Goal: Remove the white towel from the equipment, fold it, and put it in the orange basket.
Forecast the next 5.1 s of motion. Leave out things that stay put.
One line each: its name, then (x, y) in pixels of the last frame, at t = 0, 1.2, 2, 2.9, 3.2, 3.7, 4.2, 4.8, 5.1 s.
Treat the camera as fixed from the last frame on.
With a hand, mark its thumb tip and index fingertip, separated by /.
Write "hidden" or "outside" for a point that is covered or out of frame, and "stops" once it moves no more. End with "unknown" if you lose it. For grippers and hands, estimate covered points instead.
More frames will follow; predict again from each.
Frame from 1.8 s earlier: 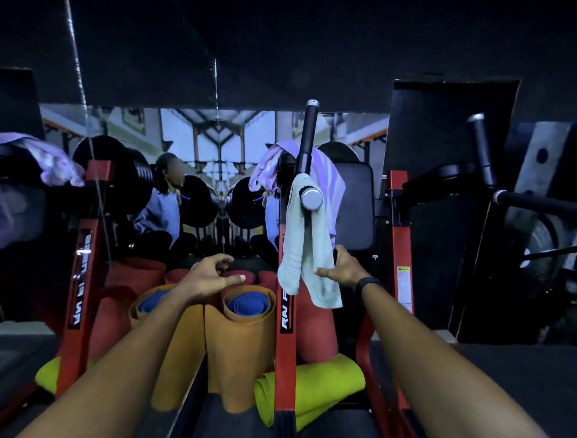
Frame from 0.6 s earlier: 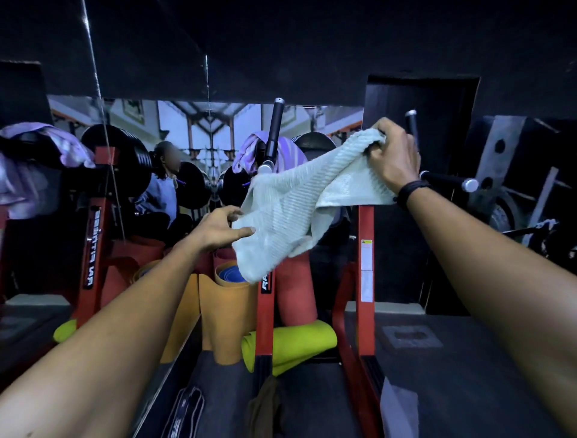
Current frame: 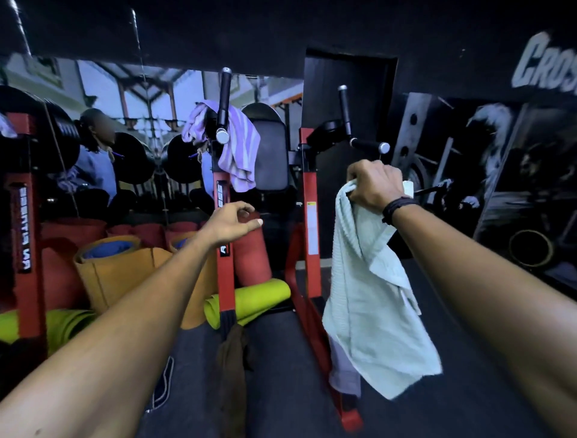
white ribbed towel: (374, 294) (392, 306) (366, 283) (369, 296) (395, 350) (362, 311) (357, 301) (361, 301) (362, 296)
left hand: (260, 224)/(254, 215) (385, 202)/(400, 207) (338, 164)/(354, 178) (333, 199)/(289, 176) (297, 256)/(297, 209) (296, 232)/(285, 230) (277, 209)/(272, 213) (270, 221)/(270, 217) (259, 218)/(259, 213)
right hand: (358, 189)/(352, 186) (459, 186)/(462, 168) (397, 253)/(404, 260) (478, 207)/(480, 220) (435, 244)/(440, 231) (450, 278)/(452, 263) (447, 243)/(476, 240) (439, 239)/(452, 220) (456, 244)/(444, 211)

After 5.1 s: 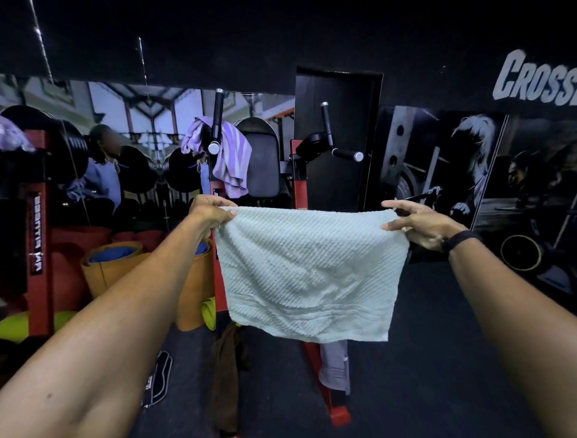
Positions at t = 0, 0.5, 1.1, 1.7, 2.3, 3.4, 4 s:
white ribbed towel: (311, 271) (317, 281) (320, 281) (304, 286) (294, 281) (295, 256) (331, 232)
left hand: (233, 212)/(234, 208) (235, 219)/(227, 214) (241, 204)/(230, 219) (331, 215)/(314, 224) (297, 211)/(302, 204) (264, 180)/(259, 186) (325, 269)/(316, 255)
right hand: (384, 230)/(377, 205) (385, 226)/(392, 229) (384, 224)/(398, 228) (317, 209)/(316, 217) (330, 249)/(327, 230) (324, 237)/(321, 227) (343, 199)/(341, 196)

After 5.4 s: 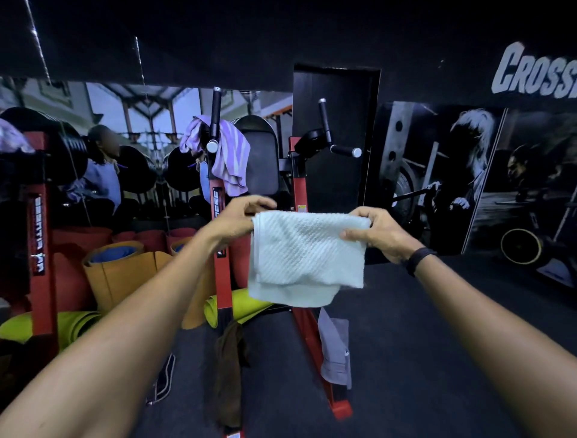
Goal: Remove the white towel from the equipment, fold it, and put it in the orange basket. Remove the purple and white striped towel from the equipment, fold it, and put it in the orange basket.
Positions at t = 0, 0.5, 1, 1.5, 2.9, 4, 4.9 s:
white ribbed towel: (307, 256) (325, 258) (417, 313) outside outside hidden hidden
left hand: (263, 230)/(274, 217) (317, 245)/(307, 243) (411, 275)/(397, 251) outside outside unknown
right hand: (340, 238)/(345, 228) (344, 235)/(352, 225) (447, 306)/(458, 303) outside unknown

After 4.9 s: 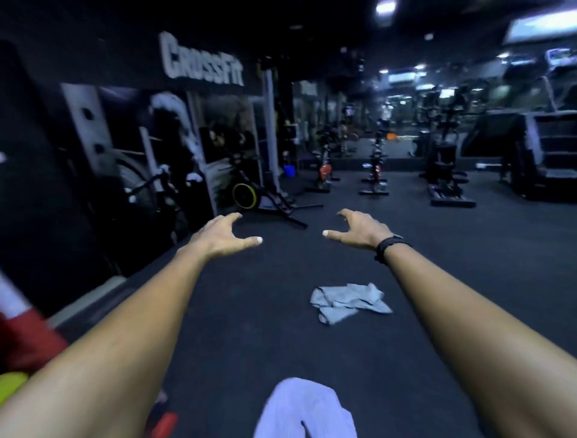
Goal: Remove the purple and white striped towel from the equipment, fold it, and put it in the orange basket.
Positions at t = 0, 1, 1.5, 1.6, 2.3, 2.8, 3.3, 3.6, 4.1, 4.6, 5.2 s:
left hand: (264, 236)/(241, 211) outside outside outside outside outside outside outside outside outside outside
right hand: (323, 232)/(339, 213) outside outside outside outside outside outside outside outside outside outside

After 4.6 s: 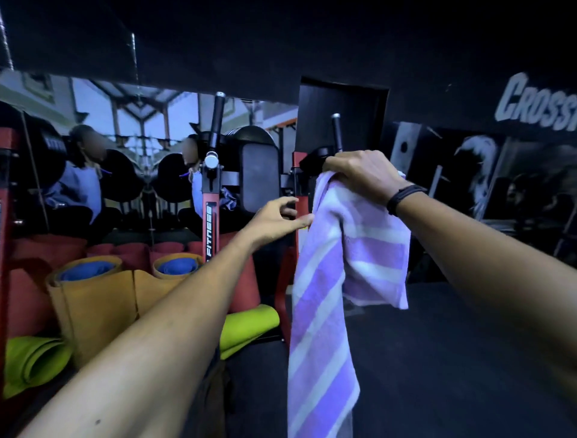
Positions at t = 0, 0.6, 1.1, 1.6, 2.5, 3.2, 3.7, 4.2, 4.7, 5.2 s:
purple and white striped towel: (334, 271) (383, 278) (368, 280) (327, 297) (344, 278) (321, 330) (332, 335) (338, 319) (348, 324) (353, 302)
left hand: (313, 219)/(300, 204) (381, 248)/(364, 247) (353, 204)/(360, 207) (310, 154)/(321, 158) (296, 239)/(317, 255) (295, 216)/(285, 221) (293, 230)/(281, 229) (293, 237)/(268, 228) (280, 236)/(272, 229) (257, 209)/(262, 211)
right hand: (340, 171)/(330, 167) (403, 203)/(432, 180) (423, 182)/(431, 162) (353, 294)/(355, 289) (371, 165)/(365, 173) (394, 216)/(394, 219) (387, 233)/(394, 234) (390, 232)/(388, 214) (414, 197)/(417, 204) (419, 163)/(416, 171)

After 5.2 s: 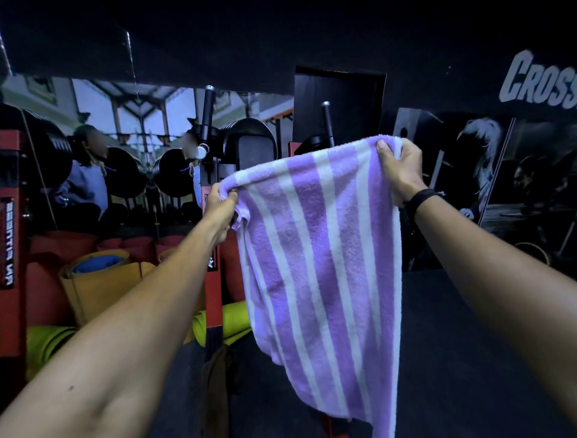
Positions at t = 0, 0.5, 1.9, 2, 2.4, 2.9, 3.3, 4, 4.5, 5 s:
purple and white striped towel: (323, 275) (331, 284) (308, 299) (307, 315) (311, 270) (316, 296) (307, 282) (312, 301) (309, 289) (304, 314)
left hand: (233, 192)/(236, 193) (252, 206)/(245, 217) (255, 208)/(250, 217) (254, 236)/(245, 245) (284, 237)/(284, 241) (264, 223)/(260, 226) (256, 211)/(254, 211) (261, 230)/(251, 229) (252, 225)/(239, 227) (314, 213)/(309, 224)
right hand: (380, 142)/(379, 150) (379, 146)/(384, 156) (387, 214)/(390, 202) (387, 240)/(385, 230) (354, 226)/(357, 234) (356, 239)/(359, 248) (358, 219)/(352, 220) (359, 249)/(356, 230) (361, 245)/(379, 240) (308, 213)/(314, 220)

